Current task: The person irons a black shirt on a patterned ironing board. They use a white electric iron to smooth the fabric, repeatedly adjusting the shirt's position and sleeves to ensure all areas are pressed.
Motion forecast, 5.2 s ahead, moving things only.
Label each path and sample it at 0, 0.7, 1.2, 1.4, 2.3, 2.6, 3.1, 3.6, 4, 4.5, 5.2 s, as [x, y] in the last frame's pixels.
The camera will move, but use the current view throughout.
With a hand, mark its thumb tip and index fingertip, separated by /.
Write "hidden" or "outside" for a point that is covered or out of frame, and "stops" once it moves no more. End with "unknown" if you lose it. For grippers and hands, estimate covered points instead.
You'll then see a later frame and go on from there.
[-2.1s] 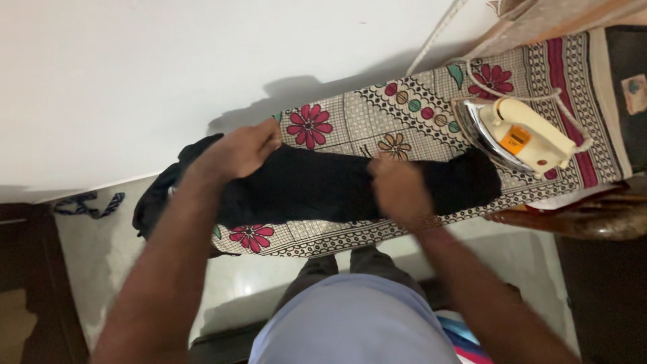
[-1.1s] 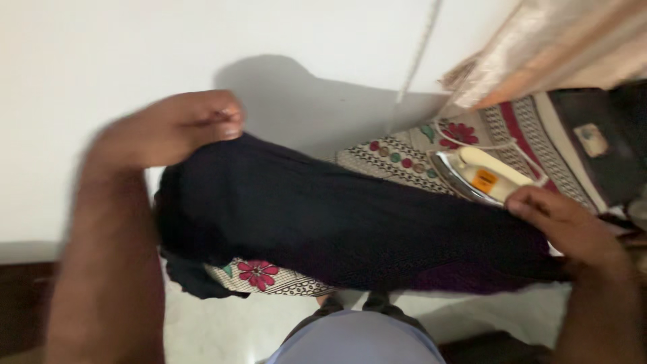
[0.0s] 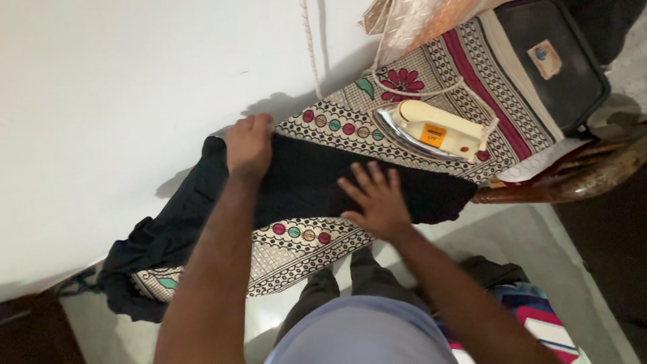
black shirt: [275, 187] [254, 198] [272, 213] [275, 208] [269, 202] [266, 197] [275, 213] [277, 201] [279, 202] [282, 207] [277, 212]
left hand: [271, 127]/[266, 121] [254, 253]/[259, 235] [277, 179]/[270, 160] [287, 159]/[286, 152] [299, 133]/[299, 129] [288, 126]/[291, 122] [330, 154]/[330, 142] [337, 132]/[332, 129] [335, 152]/[330, 140] [337, 140]/[334, 132] [306, 149]/[304, 121]
right hand: [343, 215]/[342, 179] [407, 213]/[403, 202] [476, 209]/[471, 202] [499, 223]/[495, 219] [317, 199]/[314, 180] [298, 217]/[293, 182] [295, 226]/[285, 194] stops

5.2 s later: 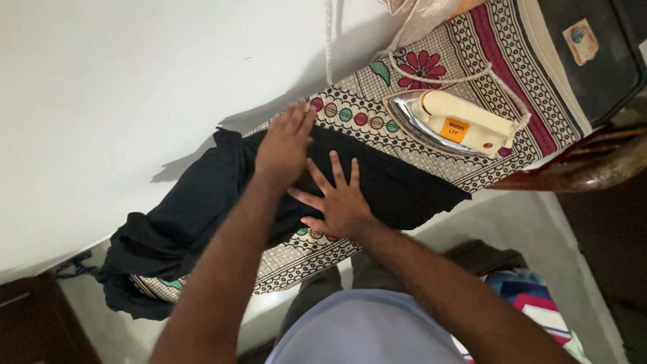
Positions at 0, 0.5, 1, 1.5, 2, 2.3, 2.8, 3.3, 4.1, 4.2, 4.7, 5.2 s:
black shirt: [283, 207] [268, 197] [268, 189] [254, 192] [265, 192] [288, 198] [284, 192] [264, 191] [259, 179] [256, 185] [257, 185] [253, 197]
white electric iron: [455, 124] [455, 124] [455, 124] [455, 124] [455, 124] [455, 124] [455, 124] [455, 124] [463, 114] [470, 120] [359, 205] [344, 189]
left hand: [312, 138]/[308, 107] [282, 118]/[277, 110] [295, 120]/[288, 115] [314, 167]/[314, 138] [320, 148]/[319, 114] [321, 139]/[323, 124] [316, 116]/[314, 116] [328, 170]/[321, 146] [326, 170]/[314, 130] [328, 181]/[315, 135] [312, 216]/[309, 196] [312, 236]/[312, 219]
right hand: [303, 224]/[293, 193] [309, 226]/[287, 198] [308, 225]/[287, 192] [308, 225]/[299, 194] [313, 241]/[298, 216] [313, 243]/[298, 217] [313, 245]/[298, 220] [313, 244]/[302, 218] [448, 108]/[466, 92] [455, 109]/[474, 102] [354, 198]/[376, 190] [341, 178]/[365, 169]

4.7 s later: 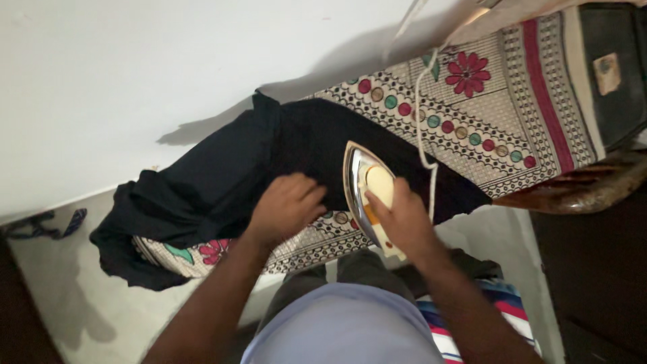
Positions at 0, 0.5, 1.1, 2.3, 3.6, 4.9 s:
black shirt: [268, 167] [259, 180] [259, 175] [260, 179] [249, 187] [257, 180]
white electric iron: [374, 200] [360, 183] [345, 164] [357, 191] [363, 193] [374, 204]
left hand: [321, 207]/[320, 185] [318, 227]/[320, 210] [313, 223]/[310, 206] [316, 223]/[312, 211] [319, 196]/[308, 139] [319, 197]/[304, 135]
right hand: [367, 193]/[388, 188] [356, 171]/[380, 165] [338, 151]/[363, 146] [355, 178]/[380, 162] [355, 179]/[379, 173] [364, 194]/[392, 189]

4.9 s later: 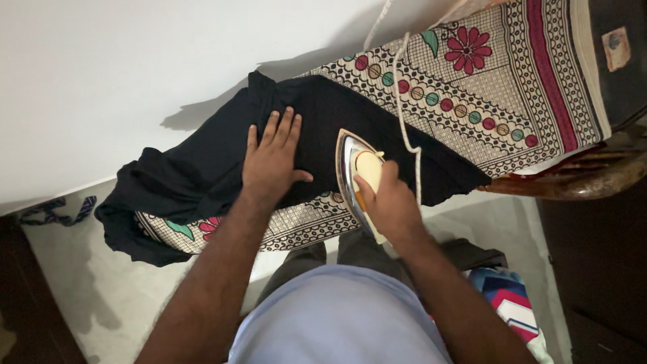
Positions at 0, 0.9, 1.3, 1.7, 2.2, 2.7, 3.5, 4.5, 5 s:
black shirt: [248, 157] [273, 96] [273, 96] [273, 96] [273, 96] [242, 132] [269, 139] [278, 146] [272, 157]
white electric iron: [364, 184] [390, 178] [381, 174] [370, 153] [377, 150] [376, 181] [414, 165] [387, 153] [360, 127]
left hand: [311, 179]/[297, 116] [370, 91]/[371, 81] [374, 98]/[375, 93] [375, 96]/[376, 89] [325, 102]/[315, 98] [293, 194]/[301, 174] [291, 188]/[289, 173] [307, 94]/[301, 82] [301, 92]/[296, 78]
right hand: [355, 176]/[383, 172] [377, 201]/[392, 178] [365, 191]/[382, 173] [355, 163]/[371, 141] [370, 161]/[386, 136] [371, 196]/[384, 169] [412, 180]/[421, 152] [386, 160]/[402, 138] [355, 126]/[372, 103]

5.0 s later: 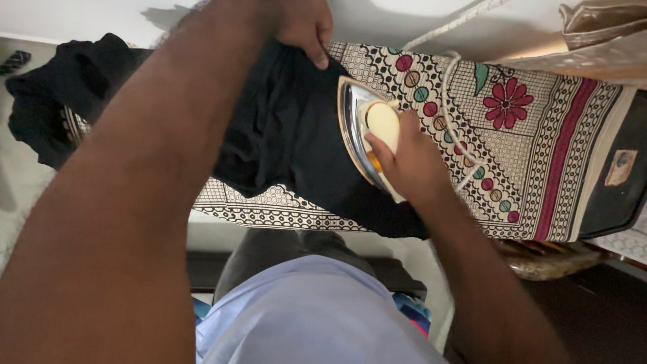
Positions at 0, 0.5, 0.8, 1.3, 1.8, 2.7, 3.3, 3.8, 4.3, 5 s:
black shirt: [258, 126] [248, 128] [241, 128] [210, 150] [168, 167] [181, 179] [160, 174] [187, 170] [229, 145] [213, 146]
white electric iron: [374, 140] [360, 112] [381, 170] [351, 156] [315, 186] [283, 214] [304, 134] [320, 216] [493, 177] [497, 190]
right hand: [371, 137]/[399, 120] [353, 104]/[383, 91] [372, 161]/[398, 142] [346, 134]/[369, 120] [316, 154]/[333, 152] [272, 196]/[295, 192] [307, 86]/[329, 91] [323, 209]/[344, 189] [491, 158]/[512, 140] [354, 118]/[367, 115]

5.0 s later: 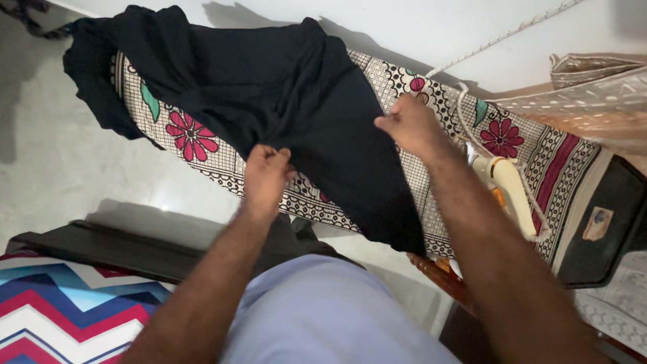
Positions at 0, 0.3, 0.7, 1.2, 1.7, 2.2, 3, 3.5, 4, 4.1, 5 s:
black shirt: [273, 101] [266, 87] [264, 80] [268, 91] [274, 88] [301, 91] [292, 81] [293, 75] [298, 119] [294, 113] [277, 72]
white electric iron: [502, 192] [502, 192] [502, 192] [502, 192] [502, 192] [502, 192] [502, 192] [502, 192] [502, 192] [502, 192] [386, 184]
left hand: [286, 151]/[282, 152] [271, 117]/[256, 106] [272, 122]/[247, 102] [289, 159]/[291, 141] [370, 219]/[360, 214] [345, 216]/[348, 202] [356, 110]/[372, 94] [380, 131]/[386, 124] [369, 113]/[371, 88] [349, 94]/[355, 66] [254, 107]/[250, 85]
right hand: [382, 121]/[393, 121] [380, 77]/[388, 82] [372, 132]/[385, 132] [390, 163]/[393, 165] [378, 225]/[399, 211] [431, 249]/[454, 229] [421, 199]/[423, 191] [352, 195]/[361, 173] [361, 204]/[379, 180] [419, 194]/[442, 186] [383, 192]/[400, 187]

